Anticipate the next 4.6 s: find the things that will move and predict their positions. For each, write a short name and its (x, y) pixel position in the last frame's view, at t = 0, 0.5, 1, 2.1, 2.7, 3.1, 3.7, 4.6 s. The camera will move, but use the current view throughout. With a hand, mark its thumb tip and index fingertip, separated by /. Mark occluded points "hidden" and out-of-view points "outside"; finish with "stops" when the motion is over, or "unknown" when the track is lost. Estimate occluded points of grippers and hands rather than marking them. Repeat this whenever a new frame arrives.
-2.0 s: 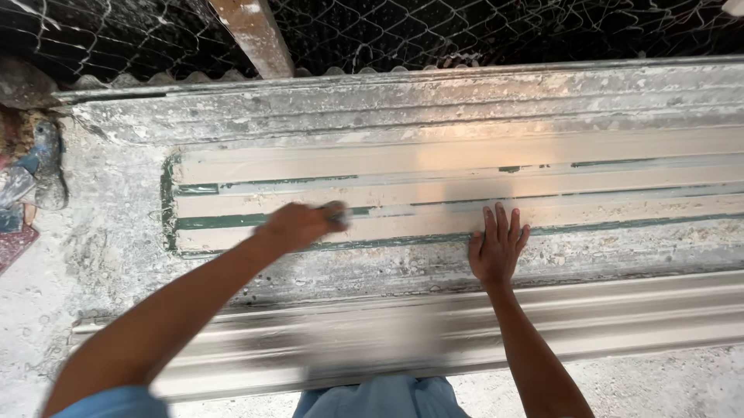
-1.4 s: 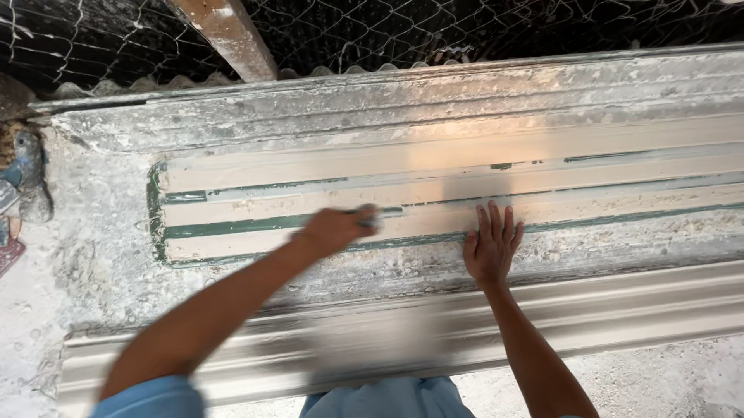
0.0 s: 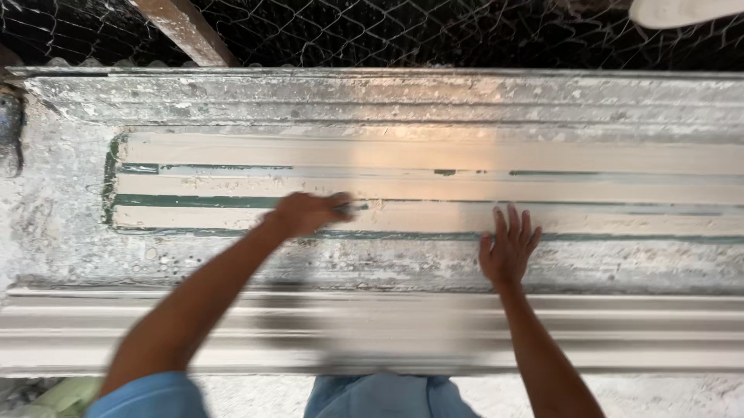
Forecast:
small metal scraper: (345, 208) (367, 208) (391, 211) (386, 214) (446, 208) (400, 214) (461, 216) (491, 213)
left hand: (326, 216)/(356, 219) (340, 218)/(365, 217) (370, 218)/(391, 226) (375, 221)/(396, 227) (427, 221)/(444, 225) (397, 227)/(408, 210) (435, 221)/(457, 225) (471, 221)/(495, 229)
right hand: (487, 230)/(497, 209) (490, 233)/(500, 212) (493, 234)/(502, 213) (492, 234)/(501, 214) (493, 234)/(502, 213) (485, 233)/(495, 210) (593, 230)/(600, 208) (597, 233)/(601, 212)

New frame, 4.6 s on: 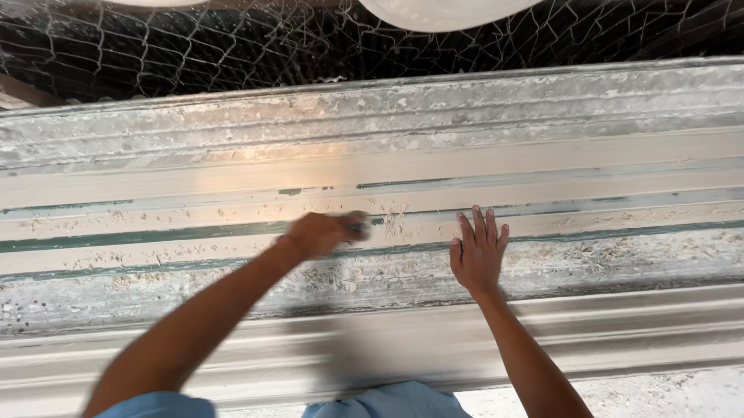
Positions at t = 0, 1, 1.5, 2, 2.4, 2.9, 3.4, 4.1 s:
small metal scraper: (357, 226) (407, 219) (430, 220) (465, 215) (434, 220) (446, 218) (454, 221) (527, 211)
left hand: (336, 236)/(364, 242) (387, 228)/(413, 230) (408, 229)/(431, 234) (452, 224)/(464, 228) (422, 232)/(440, 221) (451, 231)/(458, 218) (432, 226)/(465, 230) (520, 225)/(523, 226)
right hand: (456, 239)/(461, 216) (487, 234)/(492, 212) (489, 235)/(493, 213) (485, 234)/(492, 211) (478, 236)/(488, 211) (580, 223)/(588, 201) (582, 225)/(590, 204) (588, 224)/(595, 204)

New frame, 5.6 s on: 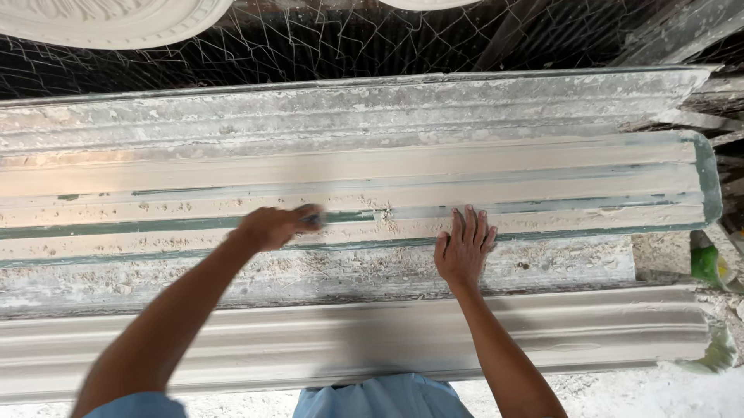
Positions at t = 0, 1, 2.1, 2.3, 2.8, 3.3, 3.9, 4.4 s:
small metal scraper: (313, 218) (323, 219) (413, 222) (331, 221) (414, 223) (438, 222) (399, 219) (435, 216)
left hand: (293, 230)/(325, 228) (316, 235)/(327, 223) (392, 231)/(417, 237) (311, 233)/(345, 233) (405, 228)/(430, 230) (413, 226)/(438, 234) (372, 227)/(406, 227) (406, 228)/(437, 224)
right hand: (444, 233)/(456, 211) (446, 231)/(458, 209) (445, 236)/(457, 214) (498, 231)/(513, 210) (514, 228)/(527, 210) (516, 231)/(527, 213) (511, 228)/(523, 209) (519, 236)/(529, 213)

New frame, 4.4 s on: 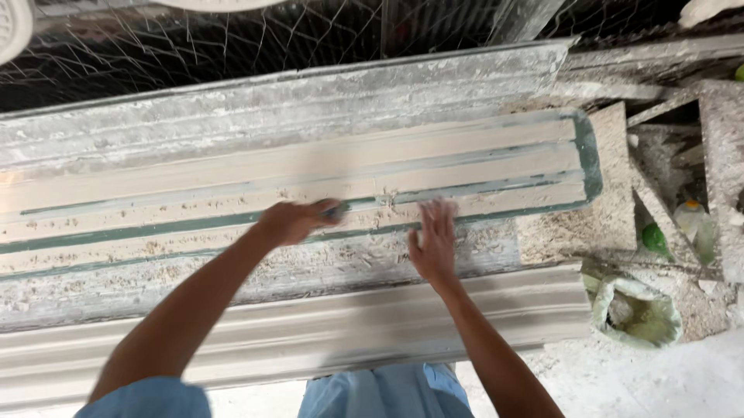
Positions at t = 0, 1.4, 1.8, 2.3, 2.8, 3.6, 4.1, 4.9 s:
small metal scraper: (336, 211) (408, 199) (353, 211) (382, 209) (416, 199) (465, 194) (477, 192) (517, 184)
left hand: (307, 226)/(338, 220) (387, 214)/(413, 209) (336, 223)/(365, 217) (352, 217)/(388, 220) (384, 212)/(419, 211) (436, 204)/(464, 207) (443, 202)/(471, 207) (487, 192)/(519, 198)
right hand: (413, 225)/(424, 202) (494, 213)/(509, 183) (494, 212)/(509, 185) (494, 211)/(512, 182) (498, 216)/(514, 183) (541, 203)/(569, 169) stops

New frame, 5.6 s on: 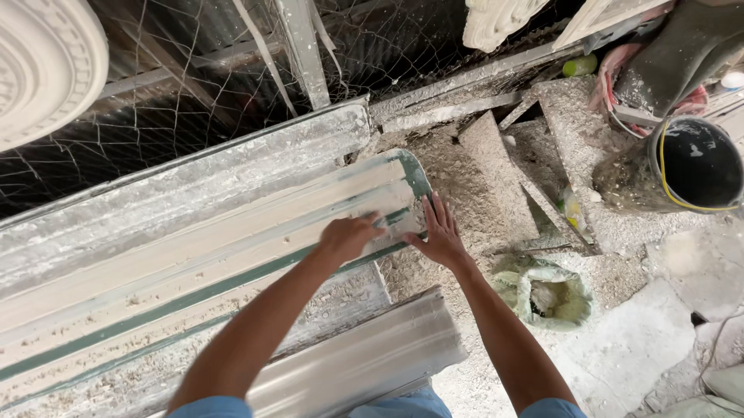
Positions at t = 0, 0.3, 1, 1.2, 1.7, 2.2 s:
small metal scraper: (379, 223) (411, 211) (379, 228) (401, 217) (408, 216) (395, 222)
left hand: (359, 233)/(390, 232) (387, 229)/(408, 225) (362, 236)/(388, 236) (375, 230)/(399, 230) (394, 225)/(404, 225) (382, 235)/(401, 234)
right hand: (402, 236)/(426, 194) (402, 240)/(428, 195) (402, 239)/(442, 197) stops

